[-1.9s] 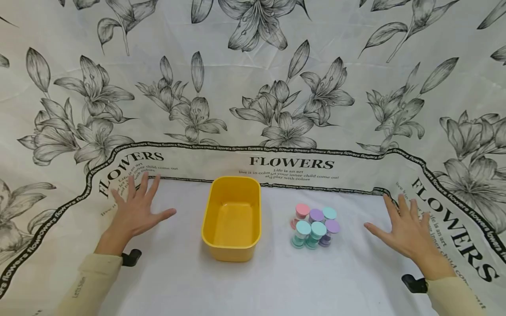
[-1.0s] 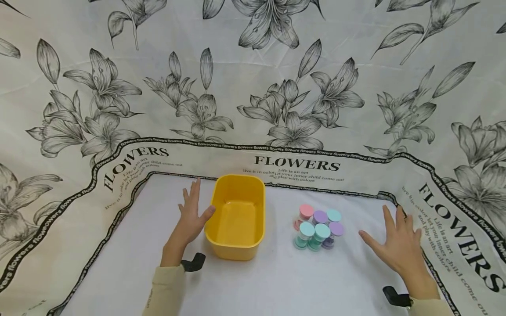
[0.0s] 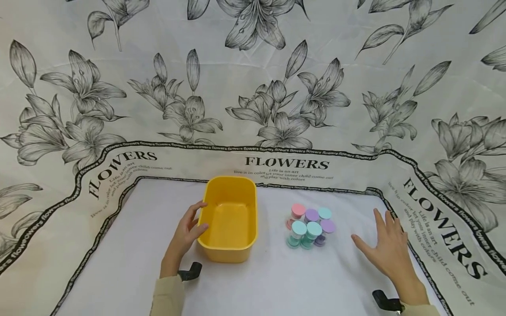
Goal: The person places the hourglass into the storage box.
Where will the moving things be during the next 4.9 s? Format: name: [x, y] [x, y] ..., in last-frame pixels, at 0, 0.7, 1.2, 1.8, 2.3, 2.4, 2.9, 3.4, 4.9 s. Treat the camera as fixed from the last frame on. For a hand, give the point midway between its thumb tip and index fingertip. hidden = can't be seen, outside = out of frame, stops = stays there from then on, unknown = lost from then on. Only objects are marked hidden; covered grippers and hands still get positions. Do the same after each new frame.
purple hourglass: [325, 232] [325, 232] [325, 232] [325, 232] [325, 232] [325, 232] [325, 232] [325, 232] [293, 163]
right hand: [371, 222] [368, 226] [356, 225] [346, 225] [339, 227] [339, 227] [334, 228] [334, 228] [302, 160]

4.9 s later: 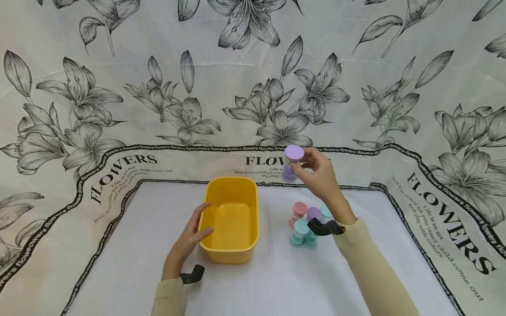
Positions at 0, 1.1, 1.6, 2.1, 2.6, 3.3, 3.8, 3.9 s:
purple hourglass: [292, 162] [230, 174] [223, 190] [222, 192] [219, 197] [220, 203] stops
right hand: [302, 159] [236, 169] [230, 185] [229, 189] [227, 192] [228, 199] [230, 196] [230, 195]

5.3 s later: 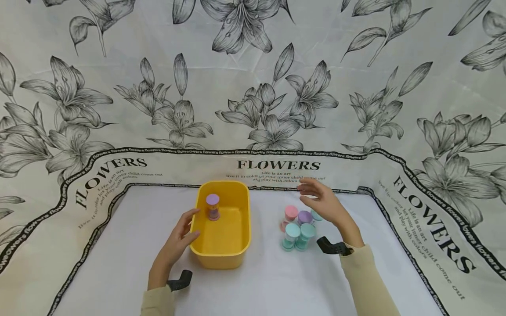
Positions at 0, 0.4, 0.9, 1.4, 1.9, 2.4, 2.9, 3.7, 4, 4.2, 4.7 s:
teal hourglass: [315, 217] [315, 217] [315, 217] [315, 217] [316, 218] [316, 217] [318, 216] [319, 189] [310, 185] [302, 183] [270, 182]
right hand: [307, 188] [328, 203] [332, 213] [328, 214] [325, 213] [322, 213] [326, 209] [326, 184] [318, 178] [310, 176] [276, 177]

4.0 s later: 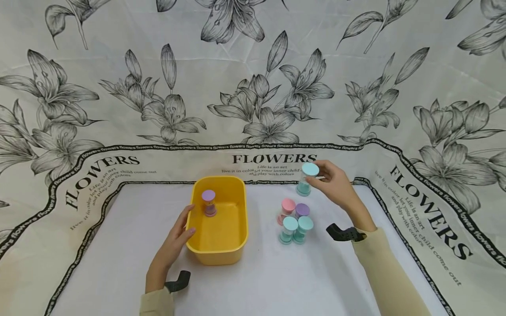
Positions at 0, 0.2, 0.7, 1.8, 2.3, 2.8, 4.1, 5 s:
teal hourglass: [307, 178] [299, 177] [266, 176] [207, 210] [207, 215] stops
right hand: [314, 172] [306, 170] [272, 171] [214, 206] [214, 211] [213, 211] [259, 185] [316, 214]

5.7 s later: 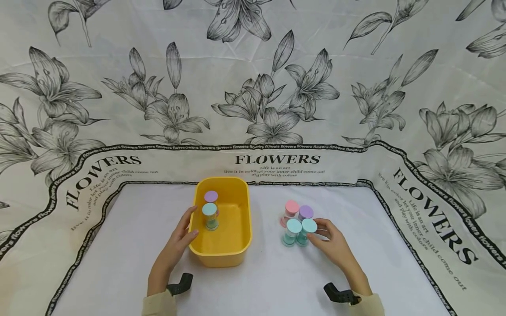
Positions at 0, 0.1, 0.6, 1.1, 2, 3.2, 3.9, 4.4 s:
teal hourglass: [306, 232] [306, 232] [307, 232] [319, 225] [278, 189] [214, 213] [209, 225] [208, 232]
right hand: [317, 225] [316, 226] [316, 226] [329, 220] [292, 180] [223, 208] [218, 220] [217, 229]

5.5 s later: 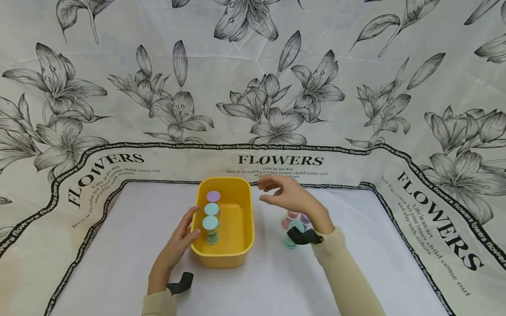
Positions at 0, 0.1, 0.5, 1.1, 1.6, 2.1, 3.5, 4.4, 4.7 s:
purple hourglass: [306, 219] [306, 219] [306, 219] [306, 219] [306, 219] [307, 218] [316, 213] [300, 185] [270, 189]
right hand: [266, 191] [278, 189] [309, 195] [325, 204] [319, 210] [315, 212] [326, 206] [309, 179] [281, 184]

